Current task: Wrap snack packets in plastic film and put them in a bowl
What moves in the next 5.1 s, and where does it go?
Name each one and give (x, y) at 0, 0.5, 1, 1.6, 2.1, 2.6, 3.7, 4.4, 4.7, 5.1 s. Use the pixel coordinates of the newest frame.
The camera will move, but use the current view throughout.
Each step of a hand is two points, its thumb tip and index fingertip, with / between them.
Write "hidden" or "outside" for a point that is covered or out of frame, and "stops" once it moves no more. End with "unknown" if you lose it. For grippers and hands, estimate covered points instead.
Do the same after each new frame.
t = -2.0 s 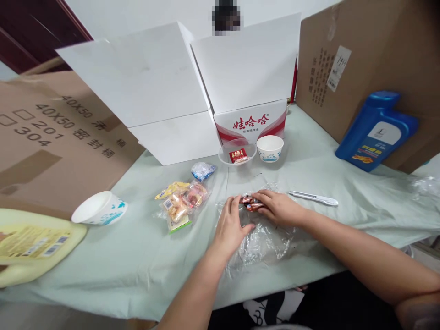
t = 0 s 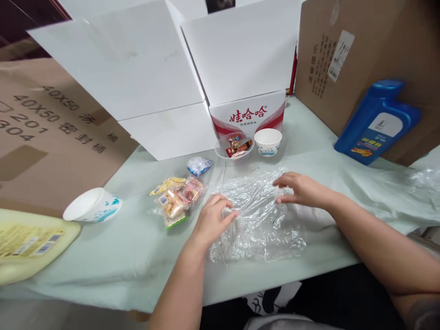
clear plastic film: (256, 218) (253, 200) (252, 212) (258, 221) (252, 208) (246, 208) (256, 203) (250, 202) stops
left hand: (237, 216)/(234, 211) (232, 231)/(236, 221) (221, 220)/(222, 221) (225, 228)/(223, 231) (224, 214)/(220, 217) (215, 205)/(214, 204) (242, 220)/(237, 197) (214, 210)/(214, 211) (215, 204)/(215, 205) (218, 202)/(220, 199)
right hand: (276, 204)/(273, 190) (285, 217)/(283, 221) (292, 214)/(290, 217) (293, 231)/(294, 234) (275, 197)/(279, 203) (269, 185)/(271, 186) (278, 211)/(276, 199) (290, 195)/(285, 197) (285, 192)/(282, 191) (285, 193)/(286, 195)

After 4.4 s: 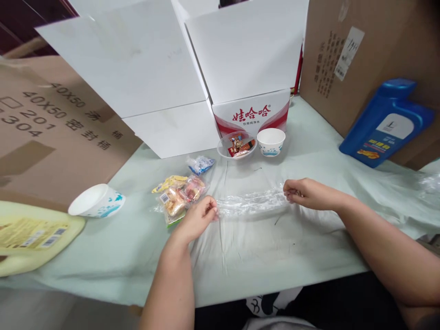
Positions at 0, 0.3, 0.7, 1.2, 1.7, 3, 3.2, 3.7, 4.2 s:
clear plastic film: (252, 203) (251, 204) (253, 202) (272, 216) (271, 212) (260, 211) stops
left hand: (215, 209)/(216, 210) (216, 203)/(216, 204) (220, 201)/(221, 198) (274, 256)/(286, 237) (279, 264)/(285, 228) (260, 235)/(260, 211) (258, 235)/(259, 211) (254, 224)/(256, 211) (253, 215)/(259, 212)
right hand: (293, 197)/(287, 198) (287, 193)/(284, 192) (288, 195)/(288, 196) (293, 223)/(281, 220) (266, 188)/(262, 186) (272, 223)/(270, 224) (283, 215)/(276, 223) (283, 206)/(271, 201) (278, 217)/(265, 205)

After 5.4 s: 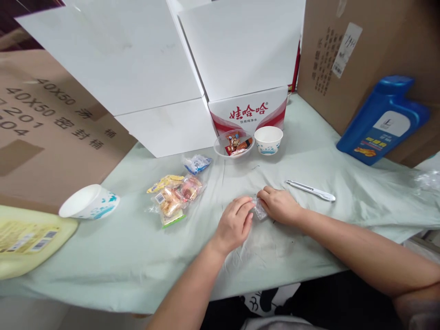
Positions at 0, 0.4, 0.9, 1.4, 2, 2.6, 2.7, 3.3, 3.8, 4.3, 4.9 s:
clear plastic film: (258, 207) (264, 203) (261, 159) hidden hidden hidden hidden hidden hidden hidden hidden
blue snack packet: (197, 164) (197, 164) (197, 164) (197, 164) (197, 162) (246, 199) (245, 195) (247, 193) (242, 200) (247, 201) (256, 202)
clear plastic film: (197, 163) (197, 163) (197, 163) (197, 163) (197, 159) (244, 194) (247, 192) (248, 191) (242, 199) (246, 197) (257, 208)
left hand: (251, 216)/(259, 208) (256, 221)/(263, 216) (251, 218)/(255, 213) (253, 220)/(256, 211) (255, 222)/(256, 212) (247, 209)/(248, 191) (251, 211)/(253, 193) (245, 208)/(251, 208) (221, 199)/(215, 184) (225, 199)/(227, 201) (238, 213)/(244, 213)
right hand: (261, 199)/(260, 200) (269, 192)/(264, 191) (268, 161)/(259, 163) (251, 134)/(263, 134) (204, 168)/(195, 159) (254, 209)/(246, 196) (259, 209)/(250, 197) (263, 200)/(256, 198) (262, 198)/(258, 180) (270, 194)/(268, 194) (282, 222)/(273, 216)

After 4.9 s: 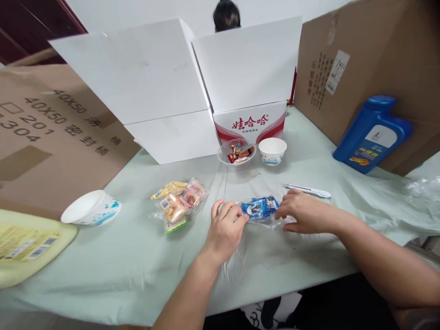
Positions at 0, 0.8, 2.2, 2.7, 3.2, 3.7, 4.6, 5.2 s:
blue snack packet: (258, 208) (258, 214) (229, 153) stops
clear plastic film: (260, 214) (269, 232) (256, 222) (248, 214) (256, 216) (251, 224) (257, 207) (260, 227)
left hand: (241, 218)/(248, 219) (242, 221)/(240, 206) (238, 224)/(229, 204) (231, 250)/(234, 237) (231, 243)/(233, 240) (232, 229)/(231, 200) (229, 248)/(235, 254) (224, 216)/(227, 210)
right hand: (284, 228)/(276, 221) (274, 208)/(270, 195) (276, 226)/(262, 200) (297, 247)/(280, 231) (299, 235)/(293, 233) (278, 219)/(266, 197) (300, 233)/(298, 232) (285, 214)/(281, 208)

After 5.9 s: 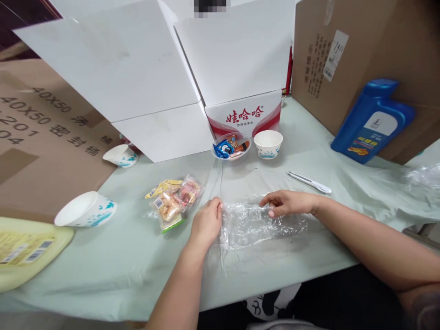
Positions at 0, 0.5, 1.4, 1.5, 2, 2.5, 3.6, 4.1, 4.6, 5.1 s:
clear plastic film: (257, 224) (257, 224) (262, 217) (263, 216) (261, 216) (258, 211) (251, 209) (249, 203) (251, 202) (253, 198)
left hand: (218, 206)/(222, 208) (224, 208)/(224, 210) (223, 208)/(222, 210) (223, 208)/(222, 210) (223, 208)/(222, 211) (222, 207)/(221, 209) (241, 244)/(236, 230) (213, 206)/(213, 207) (222, 206)/(223, 202) (228, 210)/(229, 203)
right hand: (268, 218)/(261, 209) (272, 210)/(275, 203) (281, 177)/(282, 175) (279, 183)/(283, 180) (279, 186)/(279, 188) (279, 184)/(279, 184) (286, 217)/(278, 216) (288, 195)/(289, 199) (270, 193)/(271, 187) (289, 194)/(279, 196)

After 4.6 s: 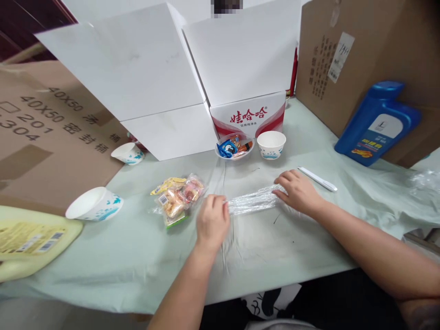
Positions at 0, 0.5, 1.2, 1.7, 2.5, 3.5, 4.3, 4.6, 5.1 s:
clear plastic film: (253, 201) (255, 197) (278, 225) (278, 226) (268, 213) (260, 220) (266, 212) (255, 215) (265, 142)
left hand: (225, 204)/(226, 200) (230, 208)/(232, 201) (275, 261)/(291, 250) (278, 265)/(287, 244) (264, 225)/(253, 218) (258, 226)/(259, 219) (260, 225)/(264, 222) (249, 218)/(250, 223) (253, 216)/(250, 218)
right hand: (272, 193)/(273, 187) (291, 194)/(281, 196) (270, 207)/(274, 205) (268, 205)/(270, 201) (271, 186)/(273, 186) (269, 234)/(264, 239) (273, 197)/(269, 195) (264, 222)/(260, 224) (265, 141)/(268, 141)

